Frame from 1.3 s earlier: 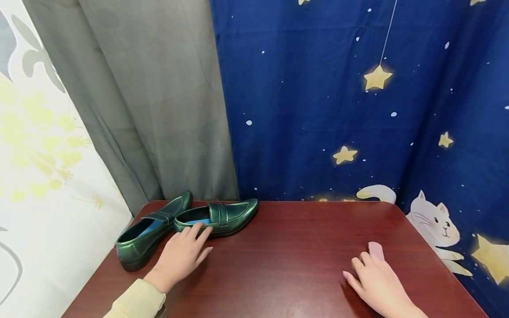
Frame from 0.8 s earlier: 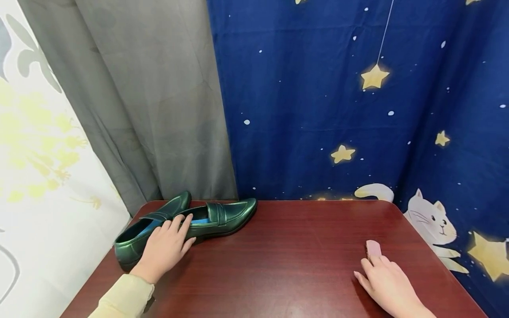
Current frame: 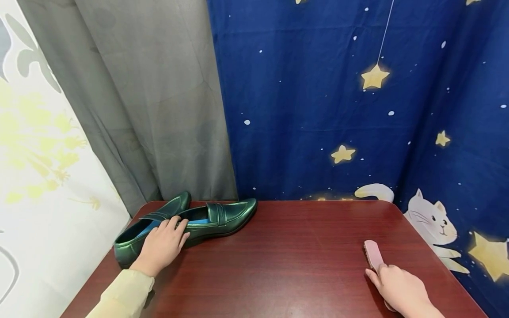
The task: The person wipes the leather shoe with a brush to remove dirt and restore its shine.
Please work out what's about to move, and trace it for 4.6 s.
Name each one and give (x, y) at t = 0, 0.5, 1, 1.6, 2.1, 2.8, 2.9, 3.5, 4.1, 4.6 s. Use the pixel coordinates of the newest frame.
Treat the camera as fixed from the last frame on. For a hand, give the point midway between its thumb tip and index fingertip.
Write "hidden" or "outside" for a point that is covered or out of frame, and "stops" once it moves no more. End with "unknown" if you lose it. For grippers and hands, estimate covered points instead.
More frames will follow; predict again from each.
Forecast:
dark green leather loafer: (214, 223) (214, 222) (214, 222) (223, 227) (241, 238) (266, 243) (267, 243) (270, 236) (269, 231) (269, 230)
pink shoe brush: (375, 259) (373, 257) (371, 258) (364, 250) (355, 245) (346, 242) (344, 242) (336, 239) (326, 237) (308, 232)
left hand: (182, 228) (182, 227) (181, 227) (191, 231) (208, 234) (229, 233) (231, 231) (237, 221) (238, 227) (237, 228)
right hand: (369, 279) (376, 275) (377, 277) (369, 267) (361, 264) (351, 261) (350, 261) (342, 258) (333, 255) (314, 249)

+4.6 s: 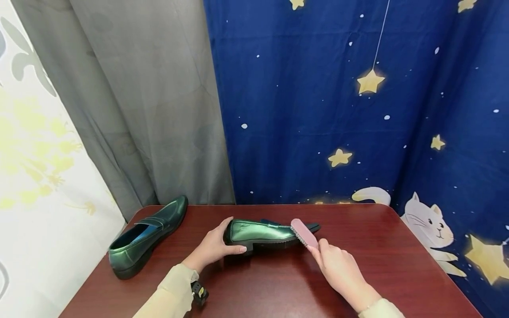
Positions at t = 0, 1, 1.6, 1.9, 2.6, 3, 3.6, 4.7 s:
dark green leather loafer: (267, 234) (278, 233) (271, 233) (271, 232) (271, 232) (271, 233) (273, 232) (263, 235)
pink shoe brush: (306, 236) (266, 234) (250, 234) (244, 233) (243, 234) (246, 235) (260, 234) (278, 235)
right hand: (312, 253) (271, 248) (255, 247) (249, 247) (246, 247) (250, 248) (264, 247) (283, 250)

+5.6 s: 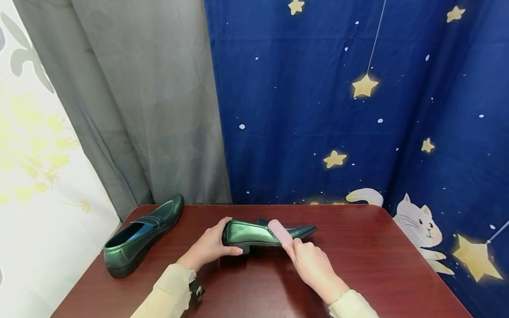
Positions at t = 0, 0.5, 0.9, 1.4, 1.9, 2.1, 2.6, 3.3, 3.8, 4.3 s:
pink shoe brush: (282, 235) (291, 234) (299, 233) (307, 232) (312, 230) (315, 229) (321, 228) (317, 228) (313, 229) (305, 232)
right hand: (286, 251) (293, 251) (302, 251) (311, 248) (315, 246) (317, 245) (324, 243) (319, 244) (314, 245) (307, 247)

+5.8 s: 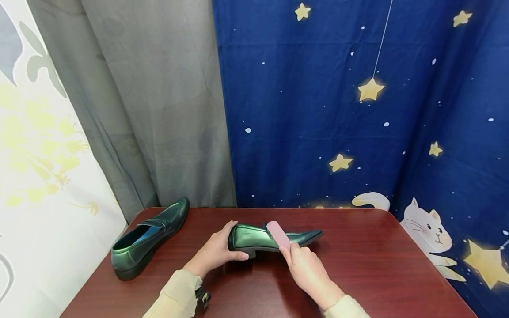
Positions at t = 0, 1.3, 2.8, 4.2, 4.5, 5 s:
dark green leather loafer: (266, 239) (273, 237) (273, 239) (276, 239) (278, 239) (262, 241)
pink shoe brush: (281, 237) (255, 238) (246, 241) (264, 242) (269, 243) (276, 243)
right hand: (282, 254) (257, 254) (248, 256) (266, 259) (271, 259) (279, 260)

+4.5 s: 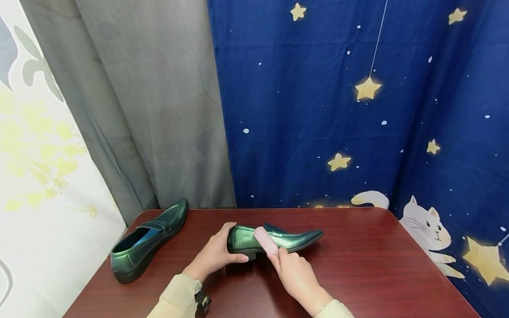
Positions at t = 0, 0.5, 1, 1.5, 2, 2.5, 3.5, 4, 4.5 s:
dark green leather loafer: (278, 239) (262, 241) (267, 242) stops
pink shoe brush: (268, 243) (275, 243) (284, 244) (289, 244) (300, 243) (311, 239) (323, 233) (317, 230) (280, 233)
right hand: (270, 259) (278, 260) (287, 263) (293, 264) (303, 261) (313, 256) (325, 250) (319, 245) (283, 250)

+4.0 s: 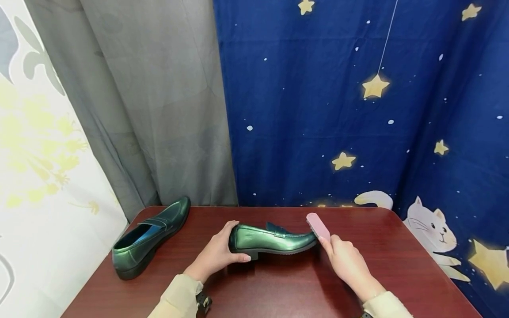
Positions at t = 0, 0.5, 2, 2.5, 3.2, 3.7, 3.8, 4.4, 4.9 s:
dark green leather loafer: (274, 241) (271, 241) (276, 241) (276, 240) (278, 240) (263, 242) (265, 242) (274, 242) (274, 243)
pink shoe brush: (321, 230) (283, 233) (249, 240) (253, 241) (265, 241) (275, 242) (278, 243) (292, 243) (315, 239)
right hand: (322, 246) (286, 250) (252, 257) (256, 257) (268, 259) (278, 260) (281, 261) (296, 263) (317, 259)

